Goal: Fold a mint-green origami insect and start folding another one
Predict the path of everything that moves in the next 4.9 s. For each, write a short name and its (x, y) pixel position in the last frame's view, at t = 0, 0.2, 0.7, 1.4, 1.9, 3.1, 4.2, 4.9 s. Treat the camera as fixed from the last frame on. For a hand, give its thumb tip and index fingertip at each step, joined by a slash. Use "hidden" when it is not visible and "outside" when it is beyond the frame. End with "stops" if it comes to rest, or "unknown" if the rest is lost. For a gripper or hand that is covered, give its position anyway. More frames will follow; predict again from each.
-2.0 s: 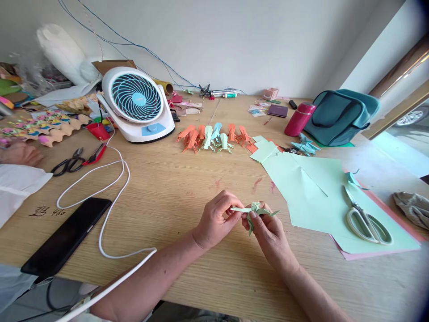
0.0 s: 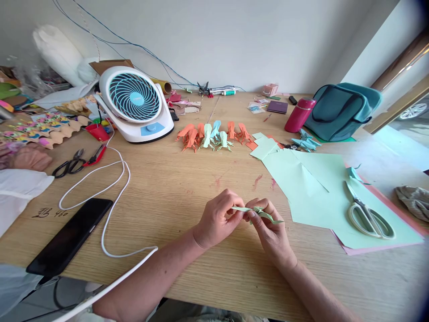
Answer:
left hand: (242, 208)/(242, 212) (248, 208)/(241, 213) (240, 207)/(246, 208) (242, 209)/(246, 213) (244, 210)/(245, 217) (242, 210)/(246, 218) (247, 221)/(241, 229) (247, 222)/(247, 229)
right hand: (250, 212)/(251, 216) (251, 210)/(252, 213) (251, 210)/(251, 213) (249, 211)/(250, 214) (250, 211)/(251, 215) (249, 213)/(252, 218) (249, 222)/(251, 225) (251, 222)/(252, 225)

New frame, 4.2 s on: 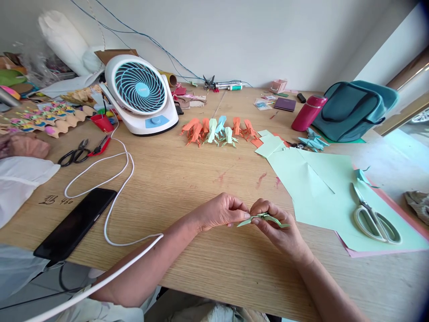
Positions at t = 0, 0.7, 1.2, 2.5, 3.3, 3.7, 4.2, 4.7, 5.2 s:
mint-green origami insect: (262, 216) (263, 217) (264, 217) (267, 214) (270, 213) (274, 209) (276, 207) (271, 212) (274, 211)
left hand: (251, 218)/(244, 225) (251, 219)/(251, 226) (252, 220)/(251, 226) (250, 219)/(247, 223) (255, 217)/(254, 220) (259, 216)/(254, 222) (263, 219)/(258, 211) (258, 211)/(253, 213) (259, 215)/(255, 213)
right hand: (253, 219)/(255, 222) (255, 220)/(256, 222) (255, 219)/(256, 221) (254, 215)/(257, 221) (256, 214)/(257, 219) (260, 210)/(260, 216) (266, 207)/(263, 213) (259, 210)/(258, 211) (262, 208)/(261, 212)

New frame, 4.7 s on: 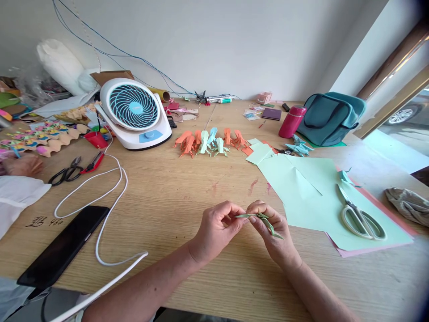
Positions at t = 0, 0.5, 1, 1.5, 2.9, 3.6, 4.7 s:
left hand: (249, 218)/(244, 220) (249, 221)/(246, 219) (246, 220)/(245, 221) (248, 218)/(241, 222) (238, 219)/(235, 224) (246, 218)/(243, 220) (244, 215)/(243, 217)

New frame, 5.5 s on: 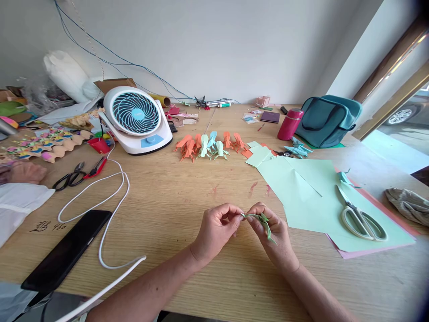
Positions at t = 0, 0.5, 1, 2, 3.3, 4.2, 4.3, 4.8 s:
right hand: (248, 216)/(249, 221) (248, 216)/(249, 223) (249, 217)/(248, 223) (248, 215)/(247, 223) (248, 216)/(247, 221) (248, 218)/(241, 214) (247, 217)/(240, 212) (246, 218)/(244, 214)

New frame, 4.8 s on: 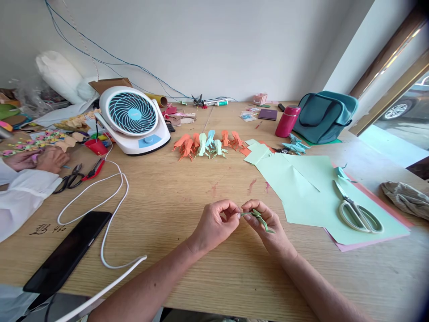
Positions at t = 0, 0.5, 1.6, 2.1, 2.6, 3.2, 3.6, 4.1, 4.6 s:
right hand: (245, 215)/(244, 211) (244, 215)/(244, 217) (249, 211)/(248, 217) (249, 211)/(251, 217) (249, 212)/(249, 217) (247, 213)/(247, 219) stops

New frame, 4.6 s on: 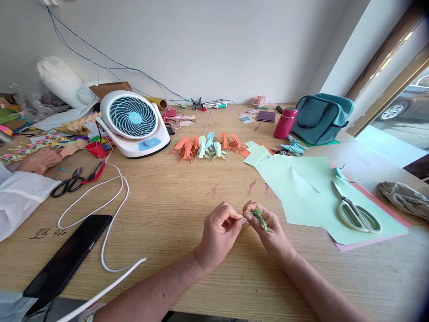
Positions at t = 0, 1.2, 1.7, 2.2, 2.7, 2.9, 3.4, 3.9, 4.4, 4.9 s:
mint-green origami insect: (257, 216) (258, 216) (254, 211) (246, 211) (250, 217) (246, 214) (241, 208) (244, 212) stops
left hand: (244, 219)/(240, 225) (242, 218)/(241, 224) (250, 228)/(244, 215) (237, 211)/(237, 214) (244, 213)/(252, 217) (245, 212)/(248, 218) (241, 207)/(236, 213) (245, 214)/(239, 216) (244, 215)/(242, 215) (244, 217)/(244, 215)
right hand: (246, 214)/(246, 220) (247, 216)/(246, 220) (248, 213)/(245, 216) (241, 217)/(239, 217) (250, 220)/(243, 233) (242, 219)/(242, 232) (245, 212)/(245, 217) stops

